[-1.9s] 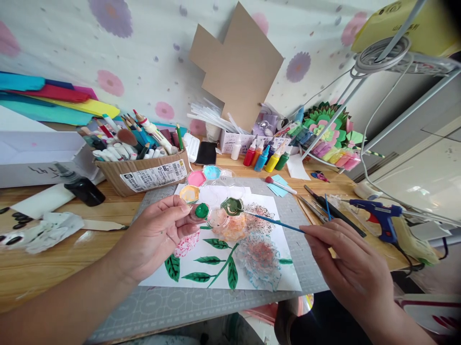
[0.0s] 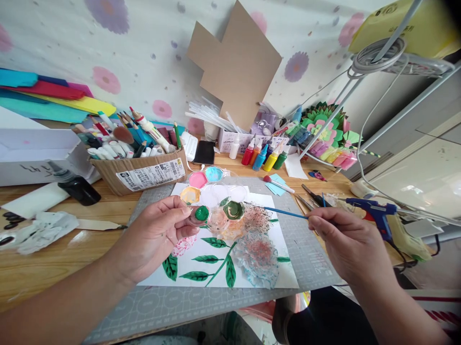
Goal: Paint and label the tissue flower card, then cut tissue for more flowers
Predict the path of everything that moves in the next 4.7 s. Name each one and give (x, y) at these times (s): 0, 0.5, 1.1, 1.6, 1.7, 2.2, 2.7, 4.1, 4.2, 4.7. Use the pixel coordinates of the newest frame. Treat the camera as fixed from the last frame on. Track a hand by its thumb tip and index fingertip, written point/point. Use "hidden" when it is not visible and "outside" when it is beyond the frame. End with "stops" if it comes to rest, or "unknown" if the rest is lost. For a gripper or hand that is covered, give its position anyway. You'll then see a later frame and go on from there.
thin blue paintbrush: (287, 213) (286, 212) (289, 209) (285, 212) (290, 210) (315, 216) (375, 249) (377, 245) (391, 246) outside
strip of small paint pots with open lids: (212, 201) (213, 203) (215, 205) (214, 204) (214, 204) (214, 198) (271, 224) (294, 233) (288, 229) (310, 175)
left hand: (196, 209)/(185, 213) (195, 211)/(185, 217) (196, 214)/(187, 219) (194, 212)/(187, 216) (194, 212)/(186, 217) (200, 207)/(186, 210) (256, 249)/(238, 251) (272, 260)/(265, 263) (266, 254)/(261, 258) (292, 179)/(296, 180)
right hand: (309, 218)/(306, 220) (306, 214)/(304, 219) (308, 210)/(307, 217) (306, 212)/(306, 218) (309, 210)/(308, 217) (351, 220)/(341, 226) (434, 266)/(407, 265) (436, 267)/(410, 263) (440, 264)/(413, 261) outside

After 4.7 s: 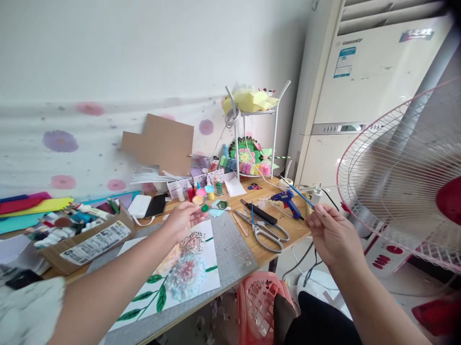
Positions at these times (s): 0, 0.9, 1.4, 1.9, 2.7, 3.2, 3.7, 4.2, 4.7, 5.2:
thin blue paintbrush: (301, 196) (316, 197) (181, 258) (170, 251) (121, 301) (143, 320) (158, 322) (157, 307) (130, 338) (130, 324)
strip of small paint pots with open lids: (210, 199) (249, 196) stops
crumpled white wipe: outside outside outside outside (125, 282) (140, 280) (145, 276) (139, 279) (112, 273) (116, 278)
left hand: (200, 207)/(200, 207) (241, 179)/(237, 181) (195, 271)/(213, 252) outside/(10, 317) (83, 317)/(91, 309) (112, 320)/(110, 299) (115, 305)/(111, 291) (115, 306)/(111, 298) (90, 299)/(82, 295) (89, 305)/(91, 291)
right hand: (316, 204)/(316, 210) (334, 207)/(332, 214) (205, 267)/(210, 283) (163, 282)/(166, 289) (114, 339)/outside outside outside (169, 340)/outside outside outside

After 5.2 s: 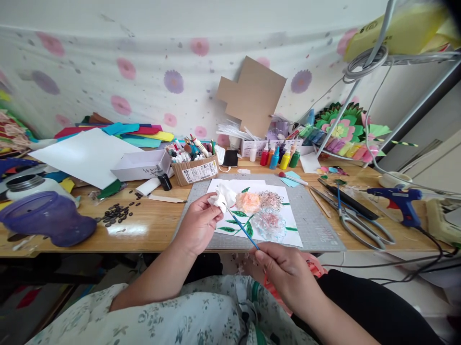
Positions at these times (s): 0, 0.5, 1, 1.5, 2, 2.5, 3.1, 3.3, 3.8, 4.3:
thin blue paintbrush: (245, 232) (264, 225) (281, 227) (295, 230) (294, 232) (301, 230) (296, 230) (300, 229) (298, 236) (289, 234)
crumpled white wipe: (224, 197) (240, 209) (271, 224) (276, 228) (287, 227) (279, 227) (283, 228) (282, 228) (289, 232) (296, 237)
left hand: (227, 207)/(223, 199) (235, 217)/(228, 207) (254, 228)/(250, 219) (257, 231)/(253, 220) (266, 235)/(261, 224) (260, 233)/(256, 223) (261, 231)/(259, 228) (260, 232)/(259, 228) (265, 232)/(263, 231) (267, 236)/(264, 238)
right hand: (257, 249)/(255, 268) (283, 233)/(284, 238) (301, 226)/(303, 238) (318, 233)/(319, 240) (316, 235)/(316, 239) (328, 234)/(329, 240) (320, 229)/(320, 240) (323, 228)/(324, 240) (320, 236)/(322, 244) (308, 229)/(311, 239)

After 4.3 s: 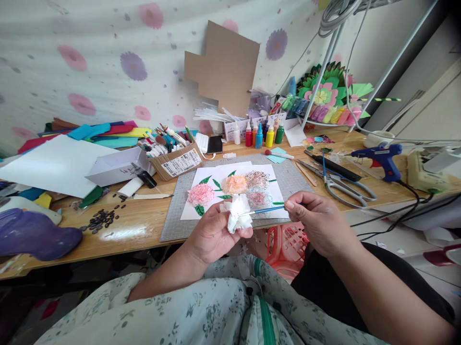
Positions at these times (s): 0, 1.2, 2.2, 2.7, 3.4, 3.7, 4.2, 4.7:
thin blue paintbrush: (268, 210) (274, 204) (252, 182) (240, 191) (242, 205) (242, 210) (243, 209) (261, 198)
crumpled white wipe: (238, 212) (235, 202) (211, 196) (205, 199) (206, 206) (204, 212) (201, 221) (208, 215)
left hand: (236, 215)/(238, 218) (237, 209)/(236, 206) (211, 196)/(221, 192) (210, 204)/(211, 197) (204, 210)/(212, 207) (204, 212)/(211, 215) (198, 220)/(209, 224) (212, 213)/(215, 220)
right hand: (285, 201)/(289, 210) (293, 200)/(298, 212) (270, 186)/(273, 197) (262, 193)/(260, 191) (261, 212)/(258, 207) (263, 212)/(260, 211) (265, 204)/(264, 213) (280, 199)/(279, 208)

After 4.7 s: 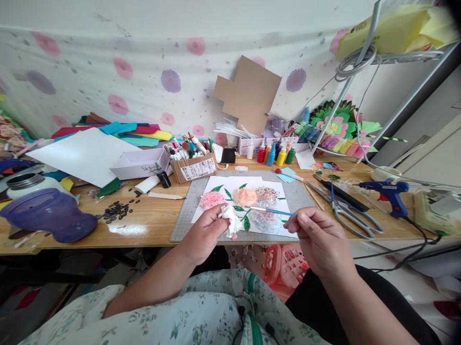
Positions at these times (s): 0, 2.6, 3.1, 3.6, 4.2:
thin blue paintbrush: (278, 212) (333, 187) (337, 178) (337, 182) (365, 188)
cardboard box of markers: (192, 161) (192, 161) (192, 156) (215, 148) (243, 137)
left hand: (234, 219)/(235, 225) (173, 182)/(171, 192) (190, 166)/(187, 160) unknown
right hand: (298, 215)/(295, 224) (344, 197)/(349, 204) (347, 188)/(352, 194) (352, 190)/(353, 197) (382, 195)/(380, 204)

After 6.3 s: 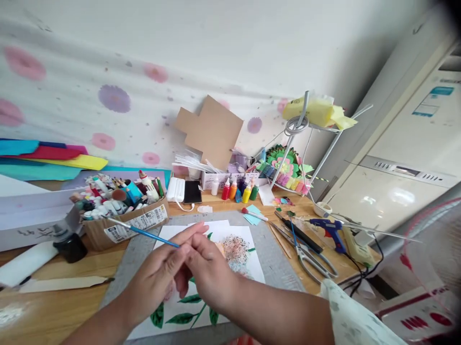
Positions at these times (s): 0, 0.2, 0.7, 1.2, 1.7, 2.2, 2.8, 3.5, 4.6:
thin blue paintbrush: (153, 237) (132, 224) (135, 221) (134, 220) (137, 218) (133, 219) (134, 217) (138, 218) (141, 219)
red paint bottle: (225, 191) (225, 191) (225, 191) (225, 191) (225, 191) (225, 191) (225, 191) (222, 191) (210, 183)
orange paint bottle: (233, 192) (233, 192) (233, 192) (233, 192) (233, 192) (233, 192) (230, 185) hidden (220, 184)
left hand: (185, 246)/(197, 231) (159, 223)/(177, 225) (157, 223)/(174, 226) (157, 222)/(174, 225) (156, 221)/(172, 224) (155, 221)/(171, 224) (157, 220)/(172, 224) stops
right hand: (183, 239)/(181, 260) (209, 210)/(212, 214) (233, 203)/(235, 198) (230, 204)/(231, 200) (232, 194)/(235, 190) (232, 175)/(234, 171) (227, 179)/(229, 176) (222, 184)/(223, 181) unknown

